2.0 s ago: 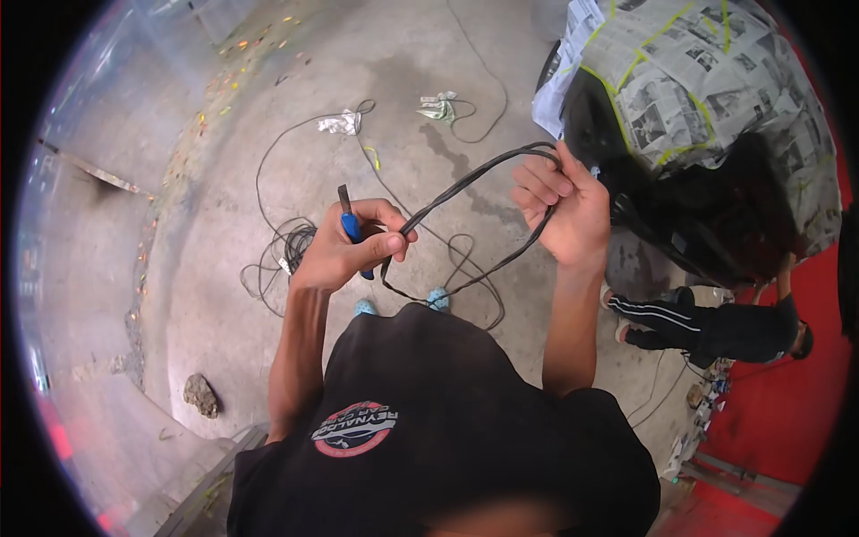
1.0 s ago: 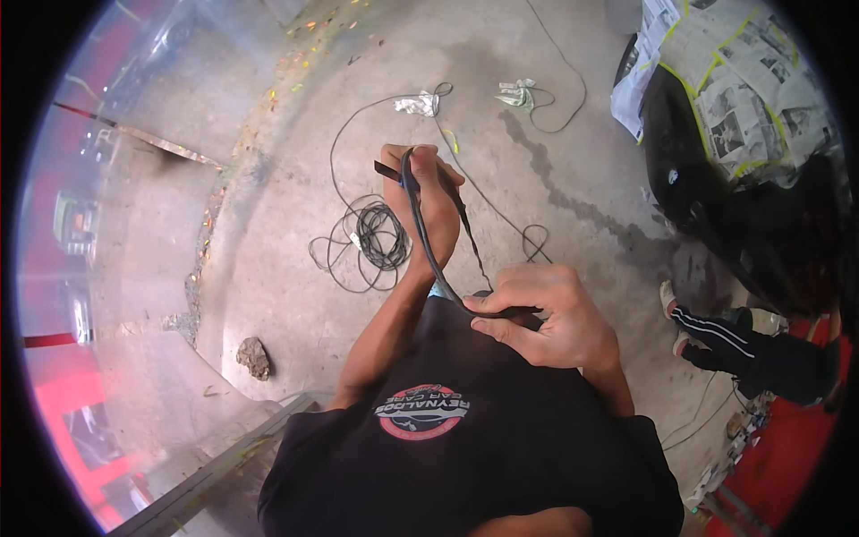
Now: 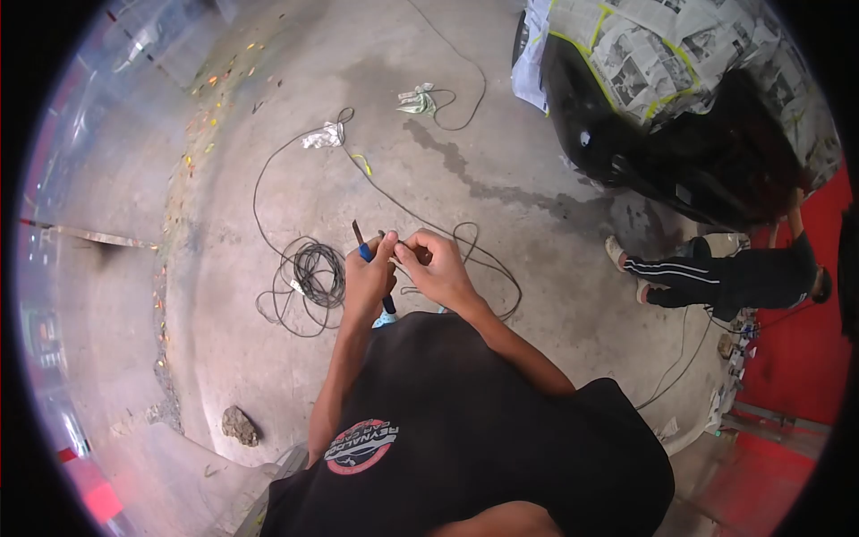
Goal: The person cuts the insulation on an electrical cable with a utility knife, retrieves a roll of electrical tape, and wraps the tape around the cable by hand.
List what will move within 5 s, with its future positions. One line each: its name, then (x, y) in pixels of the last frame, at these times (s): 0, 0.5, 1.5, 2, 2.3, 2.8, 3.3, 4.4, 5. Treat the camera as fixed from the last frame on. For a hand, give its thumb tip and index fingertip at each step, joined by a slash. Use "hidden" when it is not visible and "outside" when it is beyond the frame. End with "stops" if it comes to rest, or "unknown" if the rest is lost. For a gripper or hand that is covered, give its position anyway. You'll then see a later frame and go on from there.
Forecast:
black electrical cable: (397, 243) (413, 219) (412, 225) (409, 230) (407, 226) (412, 216) (417, 213) (369, 207) (363, 208)
blue utility knife: (366, 254) (376, 258) (370, 288) (364, 250) (367, 262) (356, 262) (353, 263) (340, 265) (330, 277)
left hand: (390, 232)/(395, 255) (399, 239)/(411, 248) (369, 253)/(376, 254) (394, 229)/(405, 244) (375, 228)/(384, 242) (357, 228)/(380, 232) (366, 233)/(380, 229) (343, 226)/(360, 230) (322, 231)/(334, 233)
right hand: (399, 248)/(407, 256) (437, 215)/(429, 225) (464, 203)/(473, 238) (423, 221)/(435, 258) (433, 219)/(432, 251) (481, 203)/(477, 237) (472, 210)/(452, 240) (395, 230)/(383, 220) (401, 217)/(401, 218)

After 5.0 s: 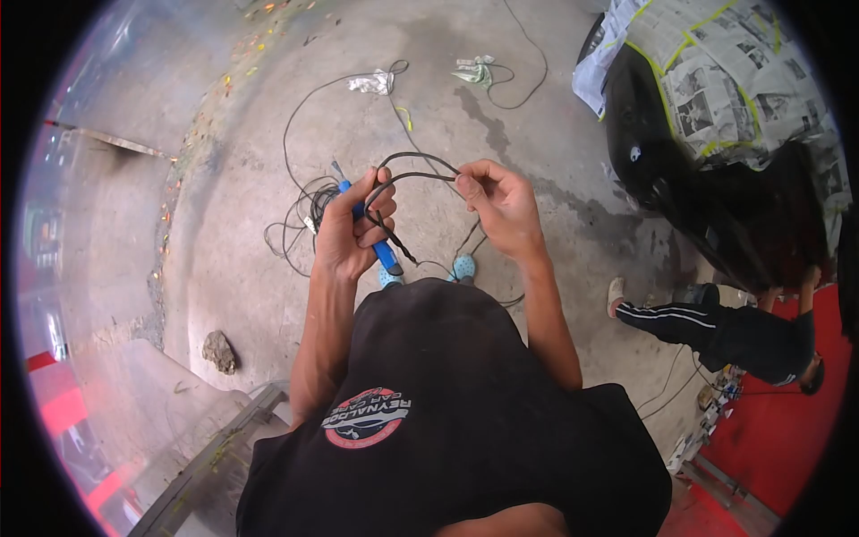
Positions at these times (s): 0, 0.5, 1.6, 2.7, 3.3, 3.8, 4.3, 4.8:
black electrical cable: (419, 157) (428, 159) (443, 149) (411, 149) (390, 144) (386, 134) (393, 128) (406, 153)
blue utility knife: (365, 222) (366, 217) (370, 189) (304, 168) (258, 154) (197, 170) (229, 174) (279, 169)
left hand: (368, 171)/(382, 175) (373, 166)/(385, 176) (389, 157)/(412, 165) (337, 135)/(340, 138) (288, 117)/(293, 119) (211, 127)/(221, 126) (242, 136)/(249, 137) (313, 136)/(318, 141)
right hand: (457, 177)/(454, 178) (474, 169)/(468, 182) (489, 155)/(476, 173) (483, 163)/(473, 186) (475, 179)/(471, 187) (520, 175)/(521, 171) (534, 181)/(530, 216) (495, 177)/(478, 205)

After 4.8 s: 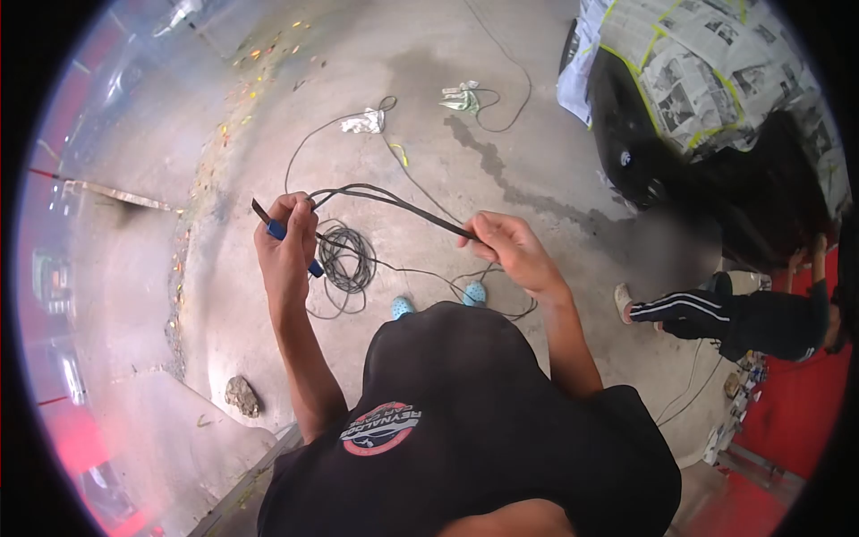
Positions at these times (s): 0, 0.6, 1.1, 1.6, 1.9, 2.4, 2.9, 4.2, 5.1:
black electrical cable: (396, 201) (437, 235) (450, 250) (461, 228) (467, 209) (416, 160) (397, 125) (397, 125) hidden
blue utility knife: (279, 232) (378, 254) (407, 258) (433, 241) (392, 220) (286, 195) (301, 125) (303, 13) outside
left hand: (306, 199)/(311, 203) (405, 241)/(410, 232) (426, 237)/(438, 238) (445, 220)/(459, 205) (408, 215)/(406, 208) (297, 191)/(298, 192) (311, 120)/(312, 126) (308, 9)/(310, 12) outside
right hand: (475, 219)/(464, 245) (479, 198)/(465, 221) (500, 196)/(508, 231) (500, 188)/(503, 216) (483, 209)/(476, 223) (424, 153)/(424, 159) (434, 100)/(440, 101) (372, 21)/(376, 26) outside

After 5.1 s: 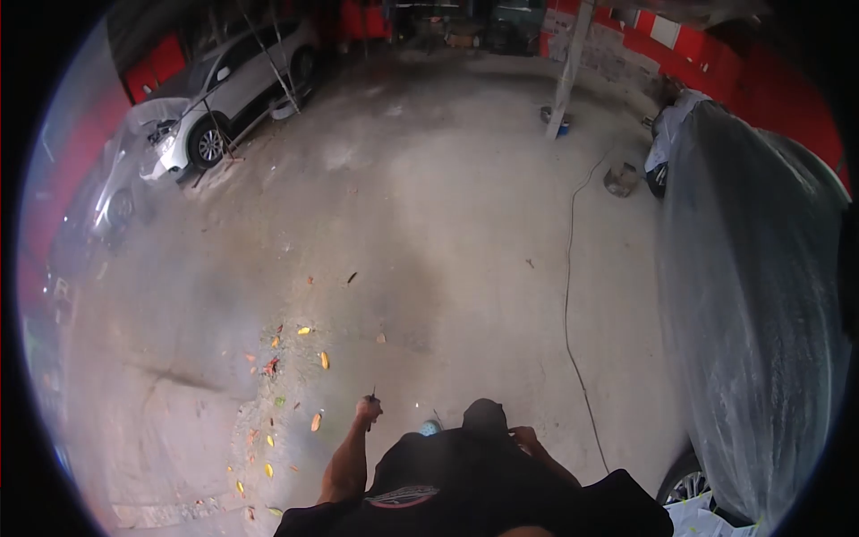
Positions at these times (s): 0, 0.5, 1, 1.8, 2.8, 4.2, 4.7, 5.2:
blue utility knife: (372, 404) (388, 283) (382, 176) (387, 134) (367, 94) (337, 49) hidden hidden
left hand: (378, 400)/(379, 404) (399, 293)/(392, 295) (384, 175)/(385, 179) (388, 135)/(390, 134) (369, 94)/(369, 93) (337, 49)/(338, 50) (344, 54)/(344, 55) (350, 41)/(350, 42)
right hand: (509, 434)/(505, 431) (501, 271)/(498, 279) (466, 159)/(465, 164) (432, 89)/(433, 93) (399, 65)/(398, 68) (371, 58)/(372, 59) (366, 42)/(365, 43) (365, 35)/(365, 36)

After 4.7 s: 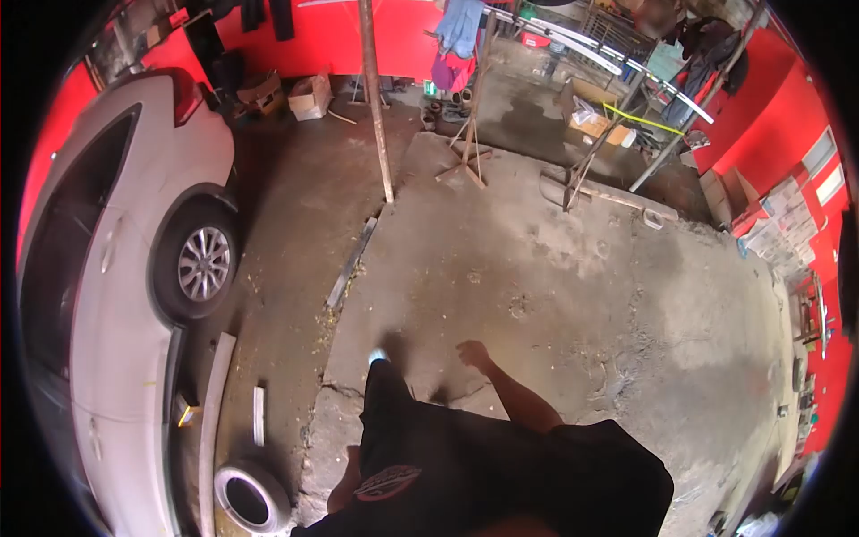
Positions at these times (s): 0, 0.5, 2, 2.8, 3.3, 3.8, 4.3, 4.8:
blue utility knife: hidden hidden hidden hidden hidden hidden (515, 188) (580, 259)
roll of electrical tape: hidden hidden hidden hidden hidden hidden (561, 43) (692, 154)
left hand: (367, 445)/(364, 444) (341, 225)/(341, 232) outside outside outside outside (558, 41)/(559, 42) (691, 154)/(688, 151)
right hand: (460, 347)/(455, 350) (421, 205)/(418, 210) (472, 111)/(471, 116) (435, 114)/(429, 114) (447, 108)/(442, 113) (452, 149)/(448, 153) (511, 182)/(513, 185) (540, 233)/(533, 236)

